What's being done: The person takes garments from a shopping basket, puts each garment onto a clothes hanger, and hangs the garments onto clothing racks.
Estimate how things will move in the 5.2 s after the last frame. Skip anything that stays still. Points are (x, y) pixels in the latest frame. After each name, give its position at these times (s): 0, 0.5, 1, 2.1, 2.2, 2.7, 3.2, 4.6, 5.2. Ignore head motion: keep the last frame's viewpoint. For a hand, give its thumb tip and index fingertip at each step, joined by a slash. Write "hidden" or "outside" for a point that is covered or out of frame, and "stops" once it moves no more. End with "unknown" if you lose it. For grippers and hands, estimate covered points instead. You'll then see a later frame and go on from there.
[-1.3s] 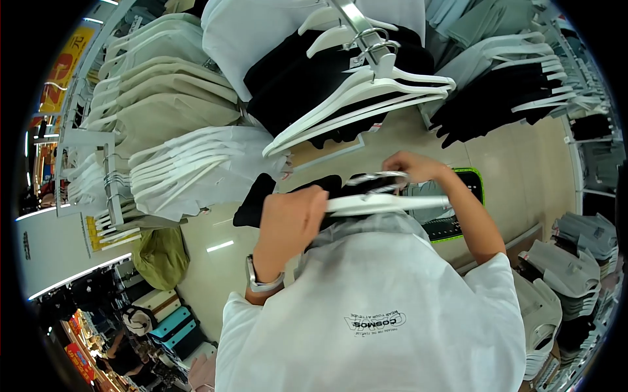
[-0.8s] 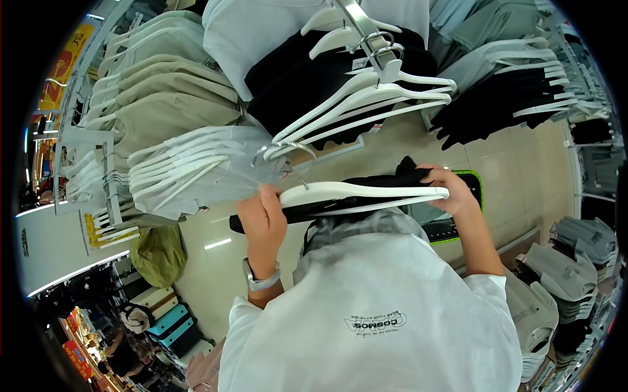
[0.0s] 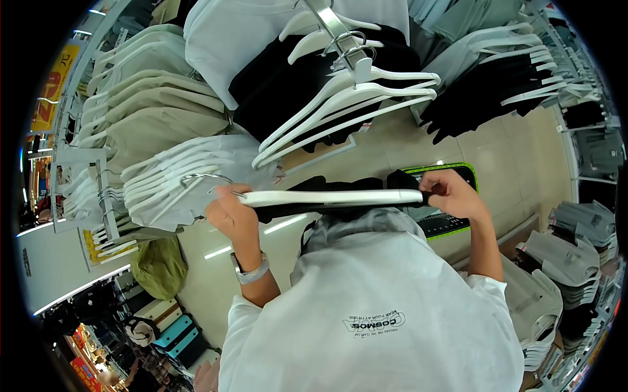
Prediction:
black T-shirt: (339, 188) (346, 178) (359, 184) (372, 169) (389, 164) (458, 145) (465, 124) (328, 141) (325, 113)
white clothes hanger: (329, 197) (324, 191) (342, 193) (399, 126) (408, 134) (486, 109) (474, 77) (345, 76) (350, 62)
bunch of empty white hangers: (348, 103) (348, 103) (348, 103) (348, 103) (348, 103) (348, 104) (353, 133) (369, 104) (369, 104)
left hand: (221, 184)/(247, 190) (256, 179)/(272, 185) (300, 182)/(305, 190) (284, 150)/(283, 163) (299, 148)/(291, 153) (299, 126)/(291, 124) (297, 144)/(291, 146) (259, 151)/(257, 155) (367, 201)/(367, 207)
right hand: (432, 199)/(424, 194) (423, 218)/(414, 195) (395, 195)/(399, 181) (454, 162)/(462, 149) (465, 154)/(475, 145) (536, 121)/(538, 140) (527, 85)/(533, 106) (435, 99)/(435, 98) (415, 239)/(412, 236)

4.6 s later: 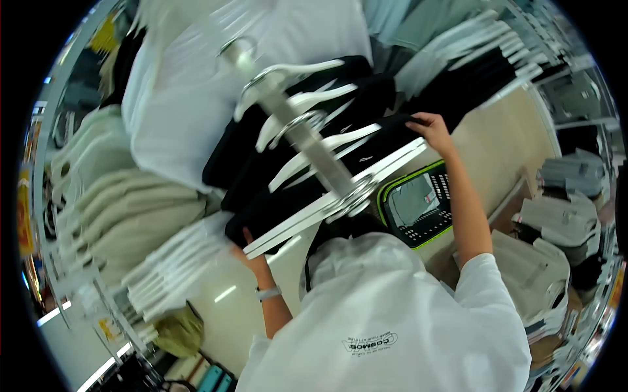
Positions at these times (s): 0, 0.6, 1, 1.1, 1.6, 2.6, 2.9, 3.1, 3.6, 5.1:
black T-shirt: (309, 191) (327, 164) stops
white clothes hanger: (319, 152) (322, 133) stops
sage green T-shirt: (412, 199) (412, 199) (412, 199) (412, 199) (412, 199) (455, 230) (471, 207) (478, 217) (488, 215) (550, 143)
left hand: (246, 228)/(245, 229) (362, 237)/(363, 242) (420, 228)/(419, 229) (416, 220)/(415, 220) (398, 203)/(391, 203) (466, 220)/(463, 210) (481, 219)/(474, 205) (499, 224)/(497, 210) (521, 232)/(522, 221) (569, 162)/(561, 155)
right hand: (410, 125)/(410, 124) (415, 254)/(412, 251) (419, 241)/(417, 240) (415, 232)/(415, 229) (394, 204)/(396, 200) (486, 228)/(472, 223) (503, 209)/(490, 206) (502, 214)/(491, 211) (519, 206)/(511, 206) (580, 130)/(575, 129)

